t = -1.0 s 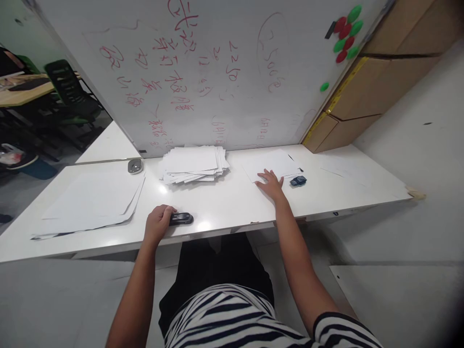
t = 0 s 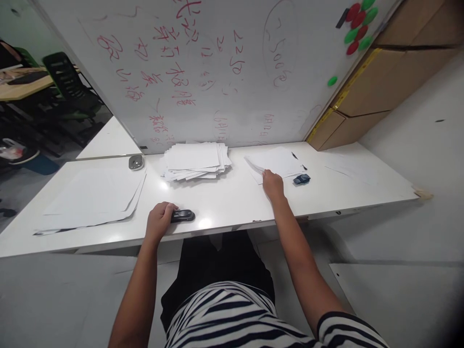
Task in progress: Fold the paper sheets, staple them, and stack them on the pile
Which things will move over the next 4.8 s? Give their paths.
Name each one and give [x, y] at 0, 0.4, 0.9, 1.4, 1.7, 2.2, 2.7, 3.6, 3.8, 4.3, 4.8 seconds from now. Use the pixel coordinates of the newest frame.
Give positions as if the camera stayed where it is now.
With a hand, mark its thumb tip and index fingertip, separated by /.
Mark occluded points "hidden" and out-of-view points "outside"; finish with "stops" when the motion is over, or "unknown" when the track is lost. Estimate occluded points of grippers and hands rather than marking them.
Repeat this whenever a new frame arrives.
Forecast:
folded white paper sheets: [274, 162] [274, 163] [238, 179] [221, 205] [225, 215] [235, 217] [239, 209] [226, 229] [224, 233] [223, 229] [221, 230]
left hand: [171, 206]/[177, 211] [171, 205]/[178, 211] [182, 221]/[178, 209] [199, 223]/[201, 218] [191, 218]/[204, 215] [216, 247]/[226, 240] [216, 217]/[218, 210] [184, 220]/[180, 208] stops
right hand: [265, 174]/[264, 174] [267, 173]/[268, 173] [261, 189]/[260, 183] [264, 208]/[266, 211] [262, 216]/[265, 218] [257, 225]/[277, 204] [253, 210]/[254, 203] [245, 235]/[247, 234] [242, 236]/[243, 232] [241, 232]/[243, 229] [240, 230]/[242, 227]

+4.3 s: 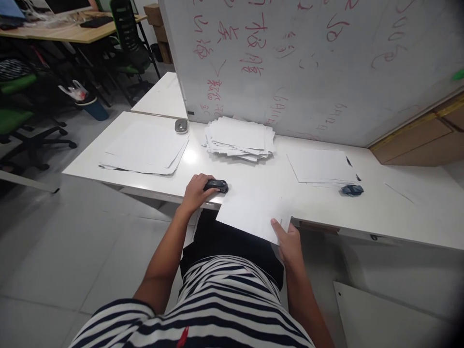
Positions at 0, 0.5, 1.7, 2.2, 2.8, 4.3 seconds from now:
black stapler: [213, 186] [213, 185] [211, 184] [212, 188] [214, 188] [223, 185]
folded white paper sheets: [255, 211] [255, 211] [242, 206] [250, 210] [275, 204] [244, 131]
left hand: [218, 189]/[215, 181] [218, 189]/[216, 181] [240, 172]/[231, 182] [217, 176]/[212, 185] [218, 174]/[212, 185] [230, 190]/[224, 183]
right hand: [273, 219]/[272, 217] [273, 217]/[272, 215] [262, 215]/[260, 210] [272, 214]/[269, 211] [299, 218]/[298, 212] [303, 165]/[308, 163]

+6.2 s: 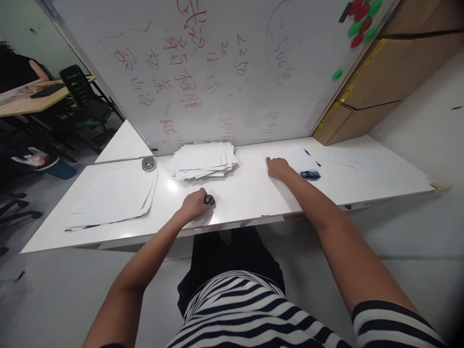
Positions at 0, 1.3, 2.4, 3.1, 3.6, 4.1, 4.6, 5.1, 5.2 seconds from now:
black stapler: [207, 200] [206, 202] [198, 209] [198, 209] [198, 209] [198, 209] [198, 209] [198, 209] [204, 205]
folded printed paper sheets: [291, 159] [293, 161] [240, 188] [346, 209] [357, 225] [254, 205] [247, 194] [247, 210] [247, 212]
folded white paper sheets: hidden hidden hidden [284, 157] [293, 163] [290, 172] stops
left hand: [209, 206]/[206, 198] [212, 207]/[207, 193] [227, 216]/[225, 202] [276, 152]/[279, 151] [286, 168]/[275, 157] [235, 209]/[235, 205] [228, 202]/[226, 198] [219, 208]/[218, 198] [213, 207]/[207, 195]
right hand: [271, 172]/[270, 163] [270, 171]/[272, 162] [265, 197]/[269, 184] [340, 227]/[355, 221] [353, 240]/[358, 227] [287, 213]/[277, 201] [260, 195]/[263, 191] [261, 218]/[263, 214] [264, 221]/[265, 216]

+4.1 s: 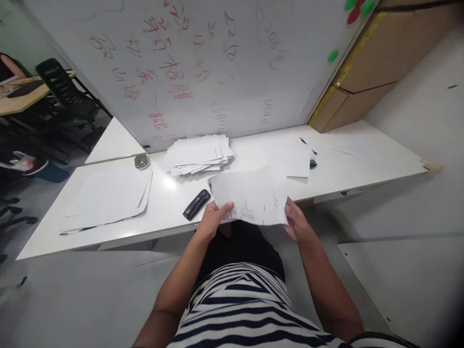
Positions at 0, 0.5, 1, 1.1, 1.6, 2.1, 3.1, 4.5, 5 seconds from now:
black stapler: [196, 204] [196, 204] [196, 204] [201, 201] [204, 205] stops
folded printed paper sheets: [250, 197] [244, 186] [246, 202] [245, 205] [247, 213] [235, 215] [238, 214] [201, 144] [198, 151]
left hand: [232, 203]/[232, 199] [224, 196]/[222, 192] [215, 203]/[214, 193] [210, 202]/[203, 191] [208, 208]/[205, 203] [210, 198]/[213, 192] [191, 180]/[198, 171] [206, 207]/[203, 199] [205, 206]/[202, 198]
right hand: [284, 204]/[273, 192] [257, 187]/[259, 183] [258, 210]/[260, 205] [261, 213]/[263, 207] [263, 215]/[264, 212] [252, 216]/[251, 213] [257, 216]/[256, 211] [221, 147]/[225, 139] [262, 171]/[270, 156]

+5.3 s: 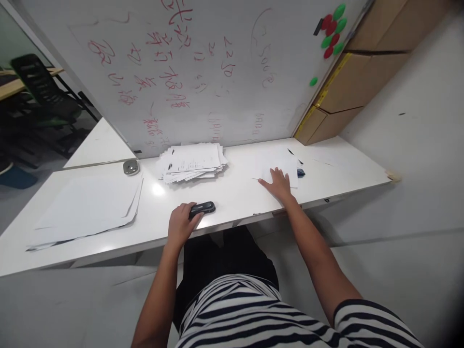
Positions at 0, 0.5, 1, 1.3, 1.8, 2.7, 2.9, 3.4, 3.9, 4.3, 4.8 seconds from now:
folded white paper sheets: [280, 172] [284, 167] [277, 165] [274, 161] [272, 163] [253, 227] [250, 231] [277, 208] [253, 200] [251, 216] [248, 218]
left hand: [201, 213]/[197, 205] [200, 213]/[196, 204] [267, 186]/[266, 177] [266, 175]/[265, 170] [260, 174]/[262, 172] [224, 229]/[226, 223] [234, 233]/[235, 228] [241, 211]/[246, 206] [234, 208]/[235, 207] [212, 214]/[206, 200] [205, 213]/[200, 206]
right hand: [259, 180]/[270, 170] [271, 178]/[271, 177] [282, 177]/[284, 167] [282, 176]/[285, 166] [279, 175]/[275, 165] [258, 245]/[246, 239] [253, 255]/[241, 250] [287, 205]/[310, 179] [266, 203]/[265, 200] [268, 220]/[267, 217] [264, 220]/[263, 217]

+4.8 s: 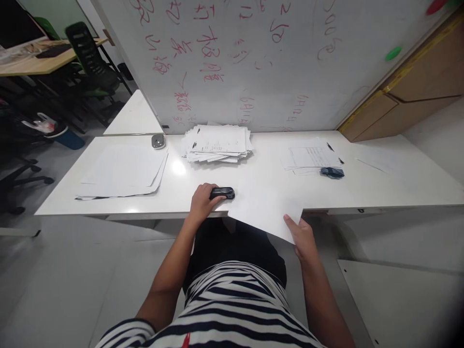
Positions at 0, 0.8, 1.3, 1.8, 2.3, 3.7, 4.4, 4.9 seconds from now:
folded white paper sheets: [267, 210] [246, 214] [248, 211] [254, 213] [290, 205] [227, 140] stops
left hand: [223, 196]/[219, 189] [226, 189]/[225, 185] [238, 182]/[233, 190] [229, 190]/[224, 190] [226, 196]/[221, 189] stops
right hand: [284, 215]/[283, 212] [267, 216]/[265, 213] [272, 215]/[273, 209] [281, 215]/[278, 212] [318, 216]/[316, 214] [285, 166]/[298, 155] [296, 164]/[296, 167] [299, 163]/[301, 166]

